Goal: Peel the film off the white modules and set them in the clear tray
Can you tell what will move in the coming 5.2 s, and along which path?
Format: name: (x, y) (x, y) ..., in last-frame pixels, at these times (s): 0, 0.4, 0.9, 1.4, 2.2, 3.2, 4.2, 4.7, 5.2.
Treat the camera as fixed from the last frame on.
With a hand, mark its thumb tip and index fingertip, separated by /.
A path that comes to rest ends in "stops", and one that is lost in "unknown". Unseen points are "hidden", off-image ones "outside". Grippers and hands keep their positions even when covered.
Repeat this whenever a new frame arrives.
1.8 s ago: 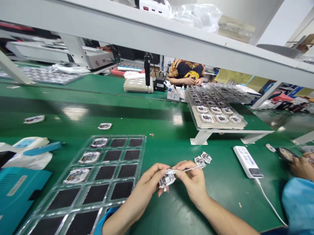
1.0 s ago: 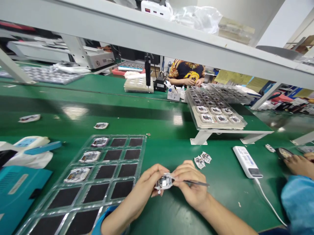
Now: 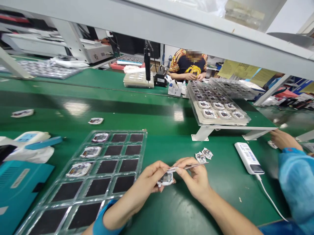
metal tweezers: (191, 166) (192, 168) (191, 166) (192, 164) (193, 167) (192, 167) (189, 177) (198, 187) (209, 169)
white electronic module: (166, 178) (166, 178) (168, 177) (168, 176) (170, 174) (168, 174) (147, 118) (136, 119) (136, 119)
white electronic module: (201, 157) (201, 157) (201, 157) (201, 157) (201, 157) (201, 157) (201, 157) (202, 157) (194, 164)
left hand: (172, 166)/(169, 175) (173, 167)/(169, 175) (173, 165)/(169, 174) (172, 165)/(169, 175) (171, 167)/(172, 170) (175, 185)/(173, 168) (152, 119)/(149, 115) (202, 167)/(204, 154) unknown
right hand: (177, 169)/(178, 170) (175, 170)/(176, 171) (176, 169)/(177, 170) (177, 167)/(179, 168) (176, 168)/(177, 170) (177, 168)/(177, 169) (174, 178)/(175, 177) (183, 186)/(185, 188) (191, 165)/(192, 165)

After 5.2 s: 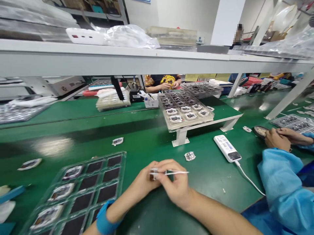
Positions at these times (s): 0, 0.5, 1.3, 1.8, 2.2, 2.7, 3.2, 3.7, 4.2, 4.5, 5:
metal tweezers: (174, 173) (162, 171) (161, 169) (163, 167) (163, 167) (163, 167) (166, 169) (165, 171) (162, 169) stops
white electronic module: (155, 174) (142, 191) (139, 189) (139, 186) (140, 186) (141, 186) (140, 186) (141, 185) (142, 187) stops
right hand: (155, 175)/(156, 175) (148, 178)/(150, 177) (149, 175)/(152, 176) (149, 173)/(154, 173) (149, 174)/(154, 174) (150, 173)/(154, 173) (150, 176)/(152, 177) (149, 178)/(150, 178) (148, 177)/(151, 178) stops

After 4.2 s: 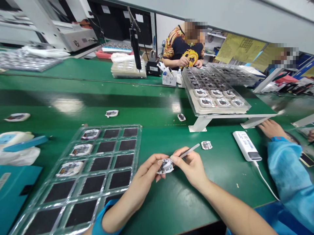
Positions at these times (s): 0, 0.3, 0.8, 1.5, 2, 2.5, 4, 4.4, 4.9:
metal tweezers: (186, 153) (187, 153) (187, 153) (187, 153) (188, 155) (191, 172) (188, 160) (189, 158) (188, 161)
left hand: (165, 159)/(169, 160) (166, 163)/(170, 160) (166, 166)/(170, 160) (168, 164)/(170, 161) (165, 158)/(167, 162) (165, 159)/(164, 166) (166, 160)/(165, 167) (166, 162)/(168, 164) (166, 160)/(165, 164)
right hand: (171, 157)/(173, 158) (173, 156)/(174, 157) (172, 156)/(175, 157) (172, 156)/(174, 157) (173, 158)/(175, 156) (169, 171)/(170, 173) (170, 164)/(171, 165) (173, 160)/(174, 160) (172, 163)/(172, 163)

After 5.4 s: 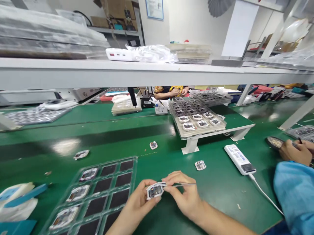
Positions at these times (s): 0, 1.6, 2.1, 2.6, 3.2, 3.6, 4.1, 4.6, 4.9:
metal tweezers: (181, 185) hidden (184, 185) (176, 189) (178, 182) (177, 183) (173, 188) (176, 177) (177, 174)
white electronic module: (156, 190) (116, 148) stops
white electronic module: (154, 145) (146, 148) (158, 173) (149, 189) (153, 196) (154, 197) (153, 196) (152, 194) (152, 194)
left hand: (161, 194)/(157, 187) (149, 148)/(146, 147) (163, 168)/(160, 164) (158, 192)/(158, 179) (163, 194)/(164, 186) (166, 196)/(164, 192) (163, 192)/(165, 189) (157, 187)/(161, 187) (157, 187)/(160, 186)

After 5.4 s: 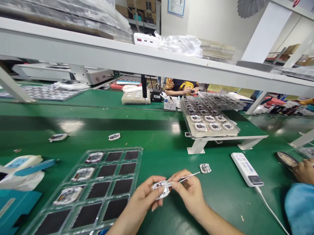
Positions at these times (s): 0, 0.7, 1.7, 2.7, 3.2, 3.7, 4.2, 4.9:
left hand: (166, 184)/(166, 182) (168, 190)/(167, 184) (167, 186)/(167, 182) (163, 181)/(168, 184) (164, 186)/(169, 184) (165, 191)/(169, 185) (166, 190)/(169, 183) (163, 181)/(166, 187)

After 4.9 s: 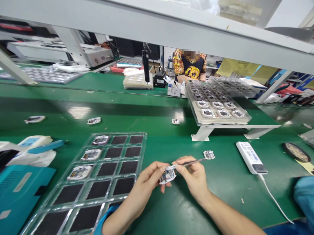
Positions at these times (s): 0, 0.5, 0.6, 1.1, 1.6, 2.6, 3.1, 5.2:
metal tweezers: (190, 163) (193, 185) (193, 188) (192, 175) (189, 170) (192, 166) (191, 169) hidden
left hand: (168, 165)/(170, 170) (167, 165)/(169, 171) (168, 165)/(169, 172) (168, 166)/(169, 173) (169, 167)/(168, 176) (169, 169)/(171, 171) (168, 168)/(169, 170) unknown
right hand: (176, 166)/(177, 164) (174, 181)/(172, 182) (175, 183)/(171, 184) (175, 174)/(173, 176) (173, 172)/(173, 173) (177, 167)/(177, 169) (175, 170)/(175, 170) (205, 157)/(200, 152)

